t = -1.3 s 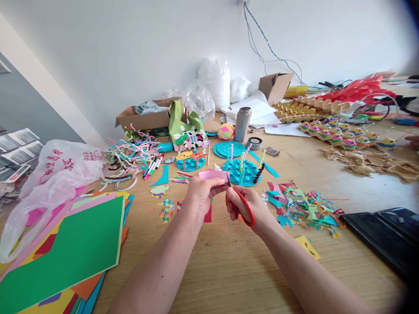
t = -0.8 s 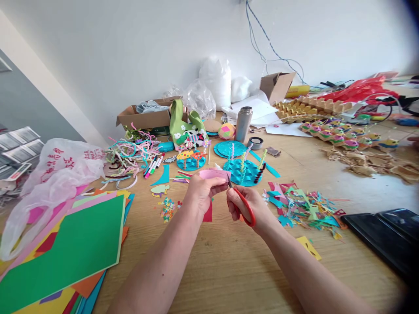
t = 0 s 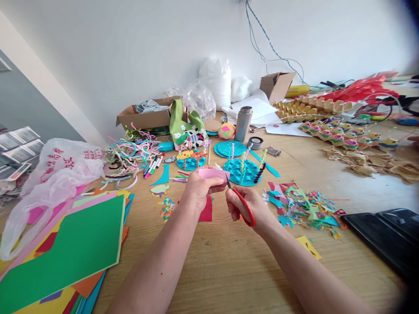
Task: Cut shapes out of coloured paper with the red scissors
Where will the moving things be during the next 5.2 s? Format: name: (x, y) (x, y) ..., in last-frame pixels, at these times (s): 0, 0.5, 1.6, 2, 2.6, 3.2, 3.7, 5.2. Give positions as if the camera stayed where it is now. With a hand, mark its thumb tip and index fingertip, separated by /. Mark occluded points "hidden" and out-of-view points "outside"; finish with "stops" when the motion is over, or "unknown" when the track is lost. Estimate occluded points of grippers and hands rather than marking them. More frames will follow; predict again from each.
small pink paper piece: (214, 174) (214, 174) (213, 173) (213, 174) (213, 174) (214, 175) (215, 175) (217, 200)
left hand: (227, 180)/(217, 168) (226, 181)/(217, 168) (225, 180)/(217, 167) (225, 181)/(218, 169) (225, 182)/(217, 168) (226, 182)/(219, 170) (226, 183)/(221, 171) (229, 187)/(220, 184)

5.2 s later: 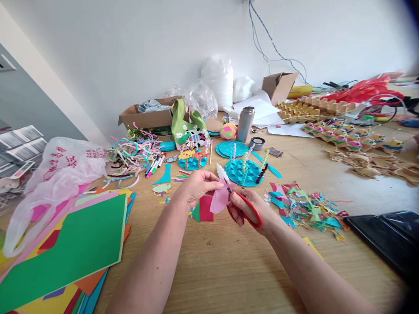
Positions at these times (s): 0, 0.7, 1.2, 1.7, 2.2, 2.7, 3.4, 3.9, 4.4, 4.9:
right hand: (227, 192)/(233, 211) (228, 191)/(231, 210) (224, 195)/(232, 210) (222, 198)/(232, 208) (222, 197)/(230, 206) (222, 198)/(230, 207) (222, 199)/(230, 205) (221, 200)/(229, 205) stops

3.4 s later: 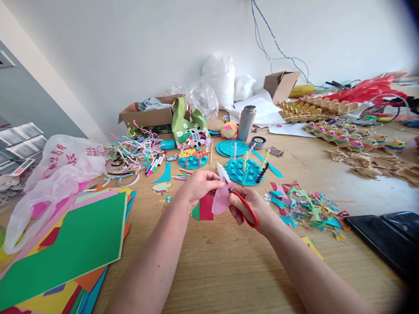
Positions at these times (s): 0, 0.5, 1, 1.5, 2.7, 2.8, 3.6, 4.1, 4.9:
red-handled scissors: (242, 201) (241, 201) (241, 201) (242, 201) (241, 201) (242, 201) (240, 203) (240, 204) (247, 194)
small pink paper piece: (220, 200) (218, 200) (219, 200) (214, 198) (212, 198) (212, 197) (209, 197) (207, 198) (223, 175)
left hand: (230, 186)/(224, 184) (229, 188)/(224, 186) (229, 188)/(225, 186) (230, 187)/(224, 185) (228, 187)/(224, 186) (228, 186)/(223, 184) (224, 190)/(222, 189) (223, 192)/(221, 191) (223, 173)/(223, 172)
right hand: (222, 198)/(230, 204) (221, 199)/(229, 204) (222, 201)/(232, 206) (222, 202)/(229, 207) (221, 203)/(232, 206) (222, 203)/(233, 206) (221, 206)/(233, 209) (220, 209)/(235, 209) (229, 186)/(238, 199)

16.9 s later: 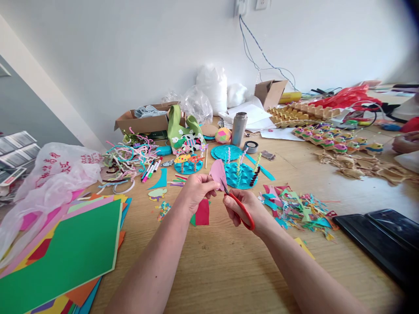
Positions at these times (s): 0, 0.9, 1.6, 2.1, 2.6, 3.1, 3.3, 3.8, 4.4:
right hand: (218, 202)/(229, 206) (220, 197)/(229, 211) (221, 195)/(228, 211) (219, 199)/(228, 211) (221, 194)/(229, 212) (221, 193)/(227, 210) (222, 192)/(227, 209) (220, 195)/(229, 211) (218, 198)/(229, 211)

